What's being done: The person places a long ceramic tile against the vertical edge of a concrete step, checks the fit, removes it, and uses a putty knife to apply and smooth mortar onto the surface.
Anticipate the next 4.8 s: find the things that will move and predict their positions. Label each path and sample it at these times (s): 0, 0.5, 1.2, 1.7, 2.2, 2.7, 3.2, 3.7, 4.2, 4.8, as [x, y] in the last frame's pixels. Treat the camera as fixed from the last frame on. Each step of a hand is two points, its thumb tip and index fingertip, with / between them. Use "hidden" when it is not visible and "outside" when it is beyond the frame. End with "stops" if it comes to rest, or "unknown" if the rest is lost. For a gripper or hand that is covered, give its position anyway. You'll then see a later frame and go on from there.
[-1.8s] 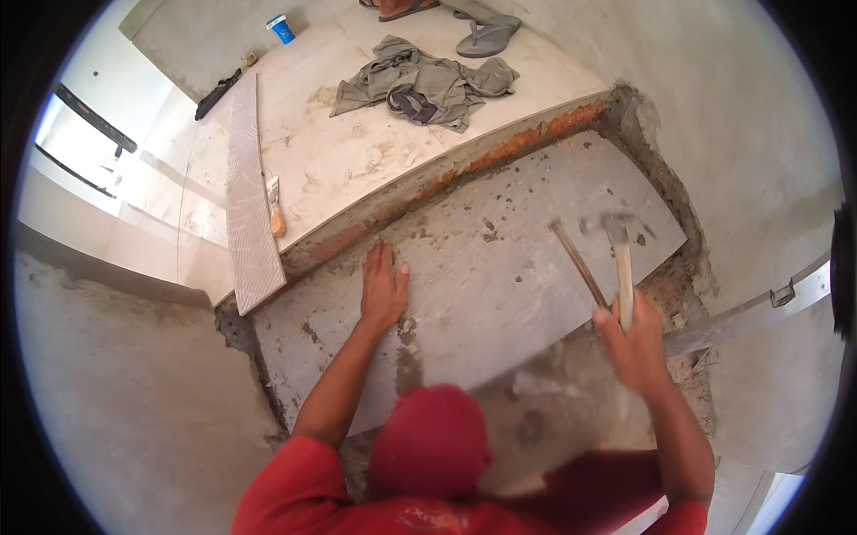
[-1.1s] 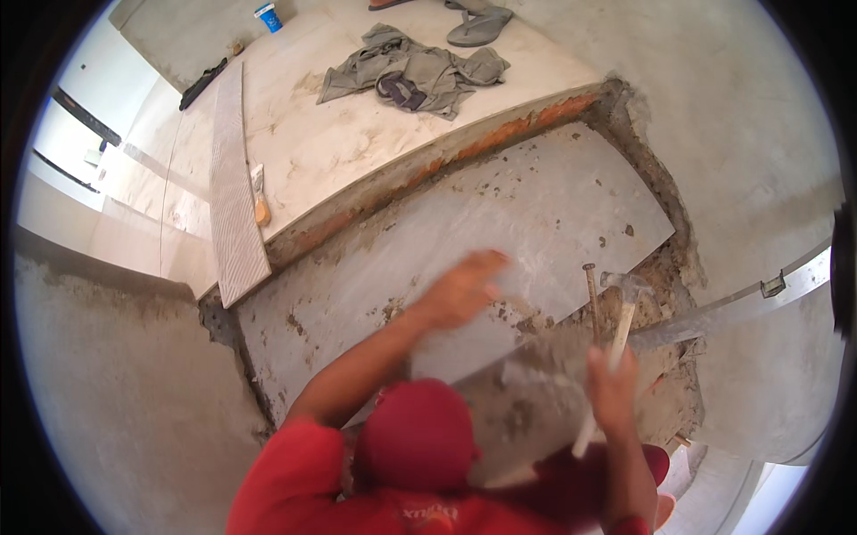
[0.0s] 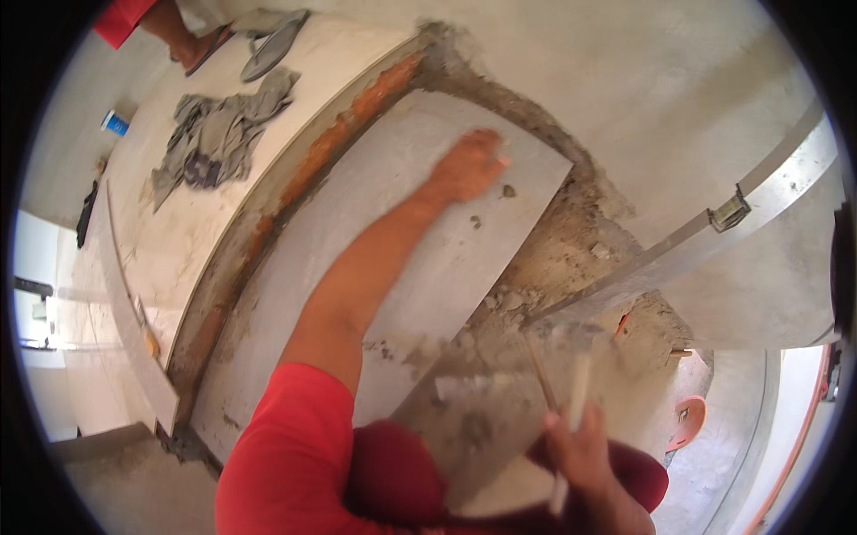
long ceramic tile: [123, 314] [123, 314] [123, 314] [123, 314] [123, 314] [123, 314] [136, 302] [132, 305] [145, 312] [178, 311]
wooden-handled hammer: [576, 401] [539, 393] [520, 389] [520, 372] [497, 361] [480, 412] stops
metal chisel: [542, 377] [511, 357] hidden hidden hidden hidden hidden hidden hidden hidden
orange-handled putty knife: [146, 329] [146, 329] [146, 329] [146, 329] [146, 329] [146, 329] [141, 323] [231, 366] hidden hidden
left hand: [505, 159]/[495, 134] [263, 362]/[261, 326] [233, 381]/[216, 377] [276, 323]/[268, 306] [415, 374]/[410, 326] [174, 362]/[156, 348] [171, 390]/[180, 381] [168, 393]/[176, 381] [188, 400]/[197, 386] [272, 410]/[280, 391]
right hand: [547, 413]/[566, 422] [517, 389]/[527, 395] [500, 362]/[511, 342] [505, 365]/[511, 343] [492, 367]/[501, 340] [476, 398]/[488, 391] [175, 341]/[144, 327] [280, 366]/[261, 356] [504, 368]/[492, 362] [189, 317]/[224, 307]

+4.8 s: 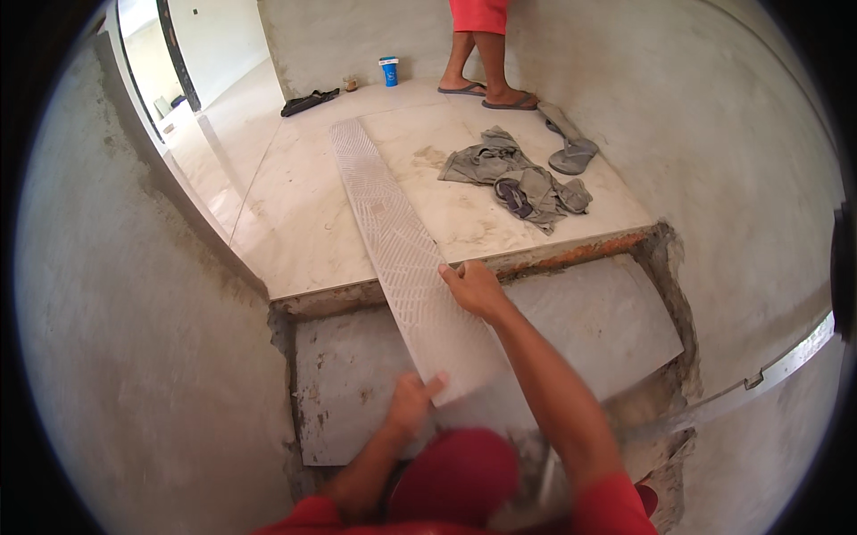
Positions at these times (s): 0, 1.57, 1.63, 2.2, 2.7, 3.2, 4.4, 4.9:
long ceramic tile: [402, 254] [530, 351] [539, 355] [586, 307] [558, 247] [569, 304] [523, 296] [601, 285]
left hand: [443, 377]/[449, 370] [454, 232]/[466, 240] [458, 229]/[470, 237] [475, 232]/[513, 245] [564, 262]/[607, 269] [545, 308]/[586, 313] [486, 304]/[535, 301] [462, 307]/[493, 297]
right hand: [441, 270]/[458, 287] [621, 459]/[612, 419] [631, 478]/[624, 415] [727, 452]/[733, 434] unknown

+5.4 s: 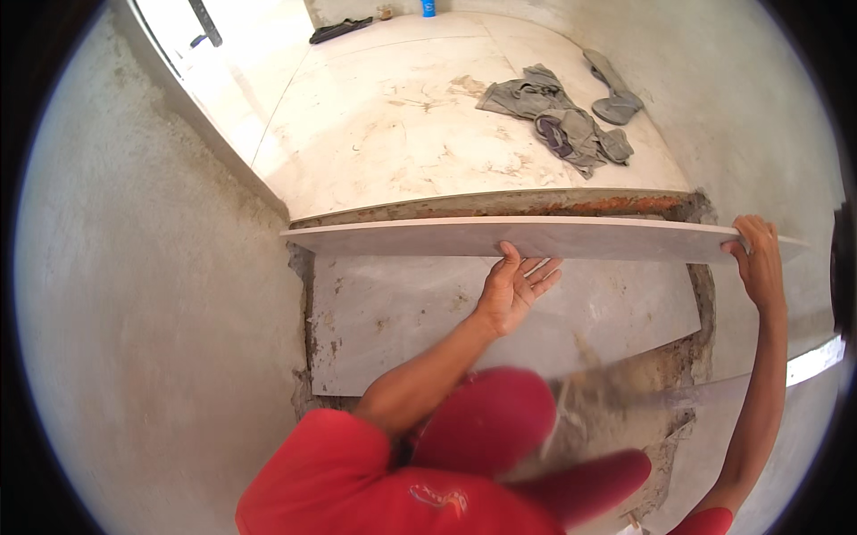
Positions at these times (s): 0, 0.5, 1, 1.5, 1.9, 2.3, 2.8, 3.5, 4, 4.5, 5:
long ceramic tile: [529, 238] [549, 227] [590, 227] [567, 253] [565, 254] [563, 247] [560, 252] [552, 216] [551, 197] [531, 202] [488, 223]
left hand: [505, 241]/[537, 241] [485, 235]/[510, 232] [467, 228]/[503, 236] [469, 238]/[498, 238] [469, 238]/[486, 235] [470, 233]/[483, 235] [476, 238]/[496, 239] [474, 196]/[475, 202] [476, 177]/[471, 193] [474, 201]/[483, 213] [479, 219]/[494, 240]
right hand: [730, 244]/[737, 226] [695, 225]/[699, 214] [681, 232]/[688, 227] [669, 270]/[678, 267] [655, 268]/[662, 266] [644, 262]/[650, 259] [659, 275]/[665, 270] [649, 246]/[657, 241] [632, 215]/[641, 212] [636, 201]/[641, 197] [642, 215]/[648, 206]

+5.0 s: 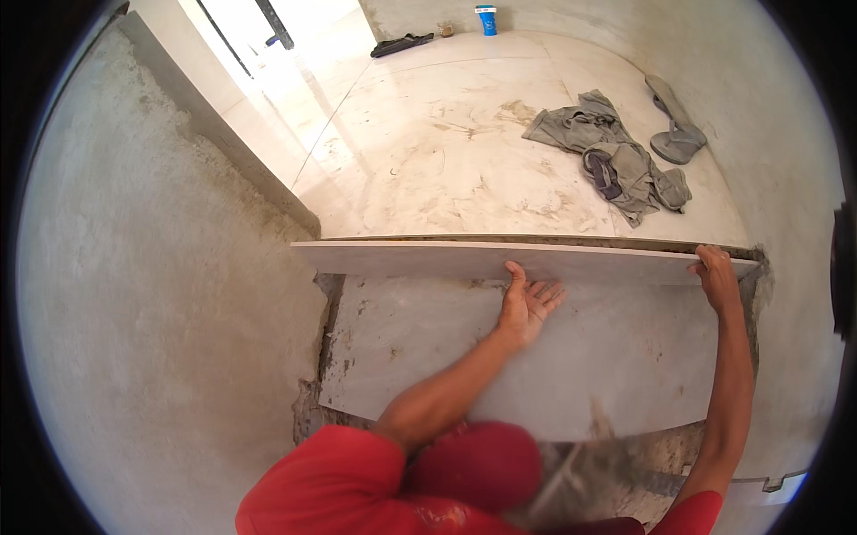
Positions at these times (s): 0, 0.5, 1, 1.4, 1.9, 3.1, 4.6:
long ceramic tile: [522, 262] [533, 265] [545, 256] [546, 254] [546, 256] [552, 251] [613, 254]
left hand: [505, 259]/[529, 280] [499, 256]/[537, 273] [496, 246]/[525, 268] [496, 245]/[523, 265] [498, 245]/[524, 261] [491, 252]/[478, 199] [516, 245]/[523, 192]
right hand: [695, 270]/[703, 260] [687, 268]/[693, 259] [685, 260]/[691, 252] [684, 260]/[691, 250] [680, 261]/[686, 250] [606, 250]/[657, 266] [726, 253]/[734, 268]

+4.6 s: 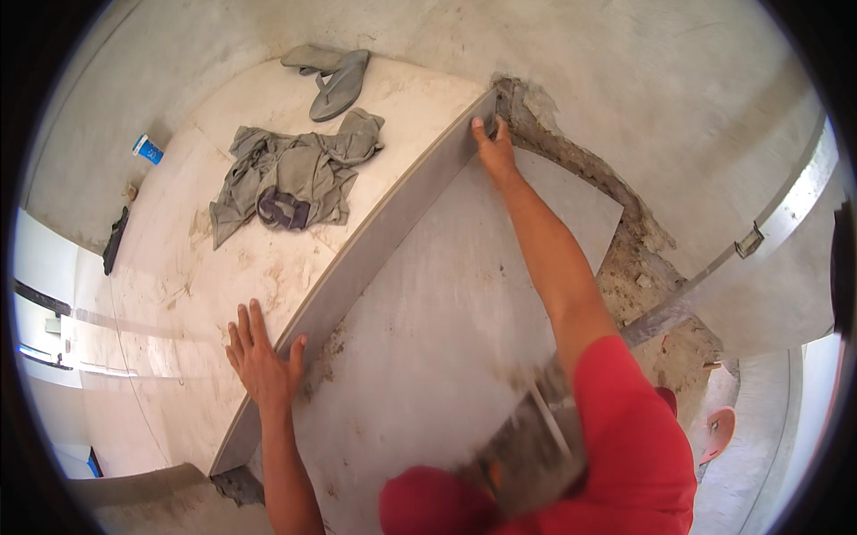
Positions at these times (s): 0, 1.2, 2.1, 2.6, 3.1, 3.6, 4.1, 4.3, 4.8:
long ceramic tile: [368, 251] [341, 289] [306, 339] [311, 329] [311, 329] [302, 343] [309, 330] stops
left hand: [296, 341]/[252, 304] [308, 339]/[258, 303] [270, 392]/[220, 379] [266, 399]/[220, 380] [246, 440]/[204, 417] [240, 446]/[199, 427] [241, 447]/[199, 427] [239, 448]/[198, 428] [275, 404]/[239, 393]
right hand: [472, 118]/[496, 116] [376, 242]/[436, 177] [350, 276]/[409, 215] [328, 292]/[391, 228] [331, 289]/[396, 222] [346, 277]/[403, 215] [342, 280]/[404, 215] [340, 281]/[402, 215] [337, 245]/[407, 200]

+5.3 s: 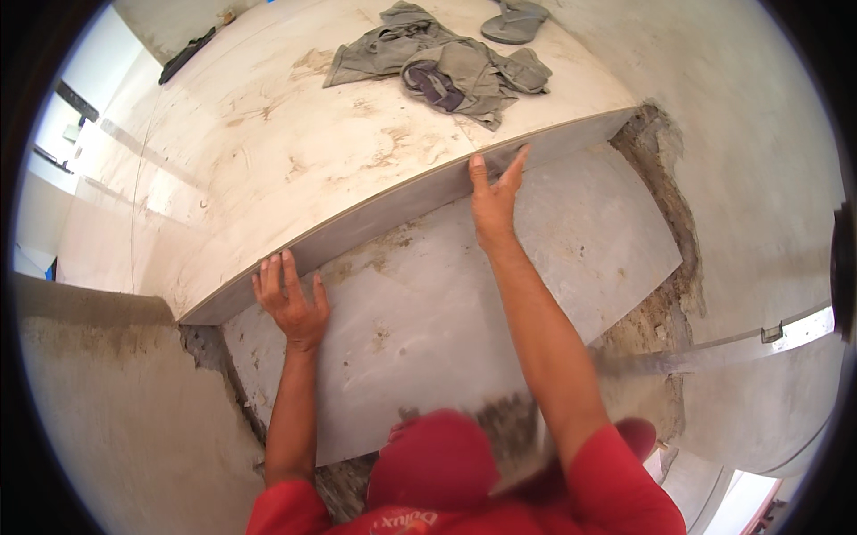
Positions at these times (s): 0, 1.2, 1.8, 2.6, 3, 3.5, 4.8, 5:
long ceramic tile: [402, 205] [404, 204] [431, 192] [413, 197] [405, 201] [404, 202] [409, 202] [419, 197]
left hand: [314, 275]/[287, 253] [311, 249]/[291, 245] [308, 248]/[288, 243] [310, 252]/[275, 207] [313, 251]/[276, 207] [319, 256]/[297, 226] [335, 238]/[315, 230] [340, 233]/[320, 225]
right hand: [474, 155]/[526, 150] [474, 155]/[537, 142] [475, 165]/[513, 144] [496, 166]/[501, 119] [493, 170]/[500, 118] [482, 181]/[482, 137] [455, 186]/[461, 163] [462, 186]/[467, 162]

